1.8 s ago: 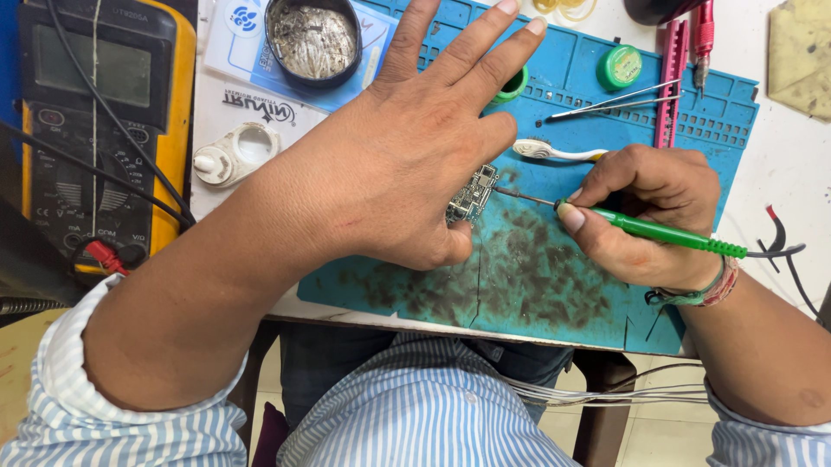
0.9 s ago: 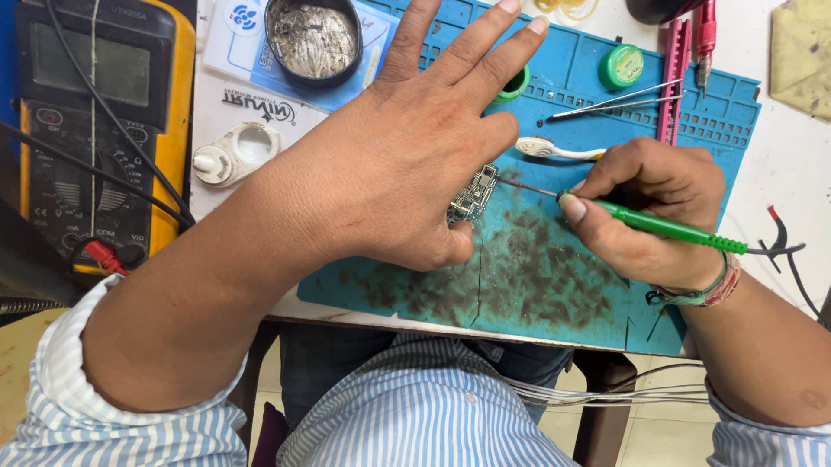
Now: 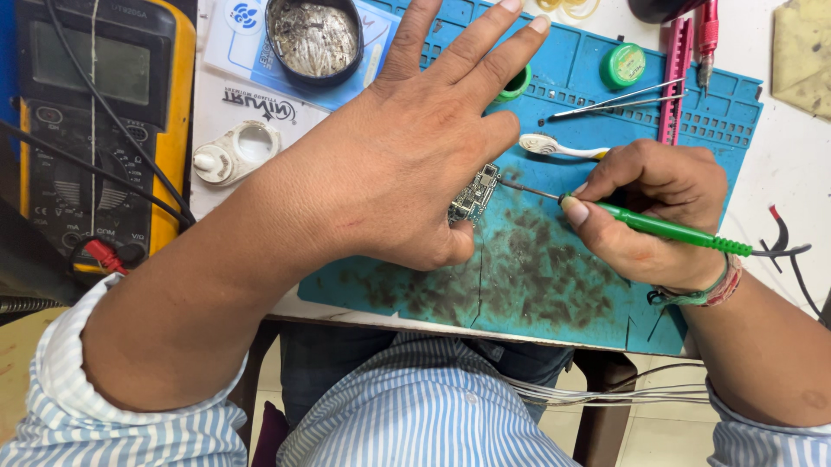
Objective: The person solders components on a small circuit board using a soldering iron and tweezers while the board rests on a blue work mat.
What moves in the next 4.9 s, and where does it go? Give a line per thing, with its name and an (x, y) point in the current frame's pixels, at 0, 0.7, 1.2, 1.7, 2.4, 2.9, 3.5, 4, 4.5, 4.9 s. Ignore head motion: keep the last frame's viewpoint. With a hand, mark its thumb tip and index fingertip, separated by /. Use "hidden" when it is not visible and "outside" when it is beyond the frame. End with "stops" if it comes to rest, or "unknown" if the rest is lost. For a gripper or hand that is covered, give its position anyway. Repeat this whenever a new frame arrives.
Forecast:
green soldering iron: (636, 221) (637, 220) (637, 224) (637, 229) (634, 228) (634, 226) (633, 229) (629, 233) (626, 238) (625, 239)
right hand: (576, 203)/(594, 197) (577, 201)/(594, 199) (574, 207)/(593, 204) (578, 211)/(593, 206) (574, 210)/(591, 204) (572, 211)/(591, 206) (573, 213)/(590, 210) (569, 217)/(586, 214) (563, 226)/(582, 223) (562, 225)/(582, 223)

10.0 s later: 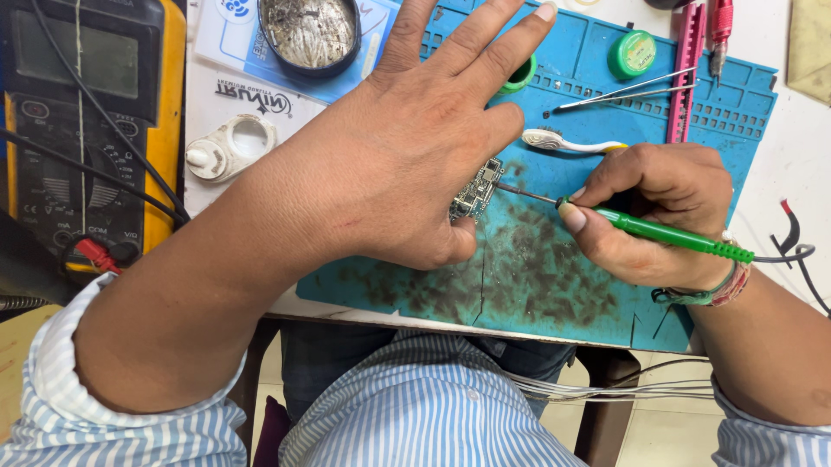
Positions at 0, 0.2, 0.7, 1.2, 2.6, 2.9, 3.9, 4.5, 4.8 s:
left hand: (461, 227)/(474, 137) (461, 228)/(474, 139) (460, 228)/(478, 137) (460, 229)/(472, 142) (458, 229)/(482, 140) (461, 232)/(498, 129) (459, 230)/(473, 141) stops
right hand: (573, 207)/(592, 204) (572, 212)/(589, 207) (565, 222)/(584, 217) (567, 216)/(586, 211) (576, 211)/(596, 206) (579, 205)/(598, 199) (583, 201)/(601, 198) (582, 200)/(600, 197) (576, 211)/(594, 205)

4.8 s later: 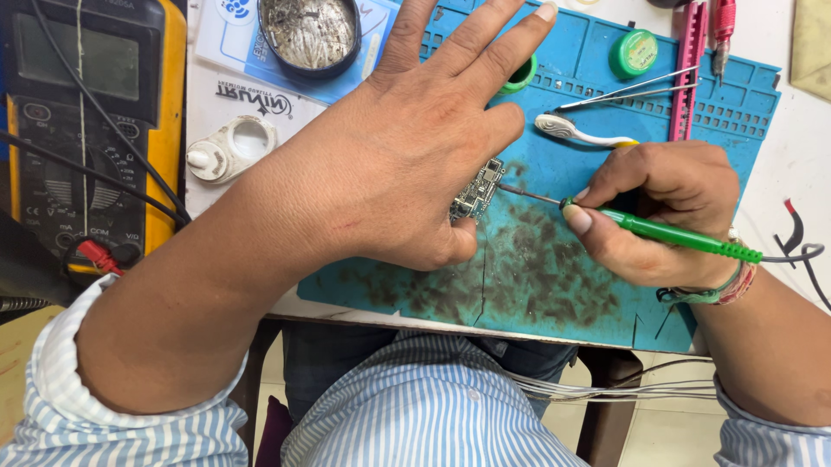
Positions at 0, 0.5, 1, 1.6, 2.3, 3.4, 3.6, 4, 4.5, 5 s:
green soldering iron: (640, 227) (645, 223) (646, 221) (645, 219) (645, 220) (640, 232) (641, 227) (641, 228) (637, 241) (635, 245)
right hand: (577, 207)/(595, 201) (583, 205)/(601, 199) (584, 200)/(602, 194) (584, 199)/(602, 196) (584, 196)/(602, 196) (577, 215)/(594, 209) (579, 210)/(597, 205) (580, 211)/(598, 205) (570, 223)/(593, 222) (571, 224)/(591, 223)

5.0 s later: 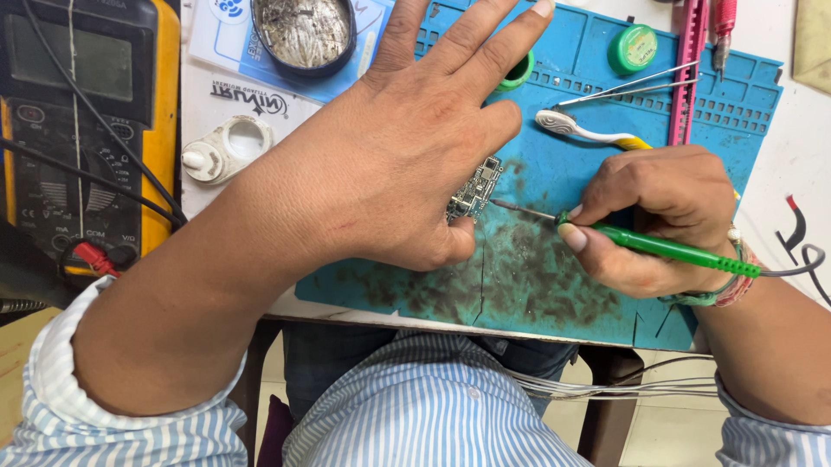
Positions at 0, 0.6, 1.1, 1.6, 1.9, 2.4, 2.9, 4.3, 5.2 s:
green soldering iron: (638, 243) (623, 251) (620, 272) (610, 288) (615, 306) (648, 242) (676, 225) (646, 248) (639, 248)
left hand: (458, 226)/(466, 140) (470, 225)/(469, 126) (469, 219)/(466, 126) (472, 216)/(462, 123) (470, 220)/(463, 128) (471, 223)/(466, 129) (470, 226)/(462, 133) (468, 229)/(464, 151) (466, 226)/(465, 147)
right hand: (572, 222)/(593, 220) (564, 222)/(595, 216) (580, 254)/(584, 237) (567, 282)/(566, 259) (583, 305)/(568, 281) (585, 203)/(614, 188) (609, 196)/(625, 201) (580, 232)/(600, 217) (571, 229)/(592, 217)

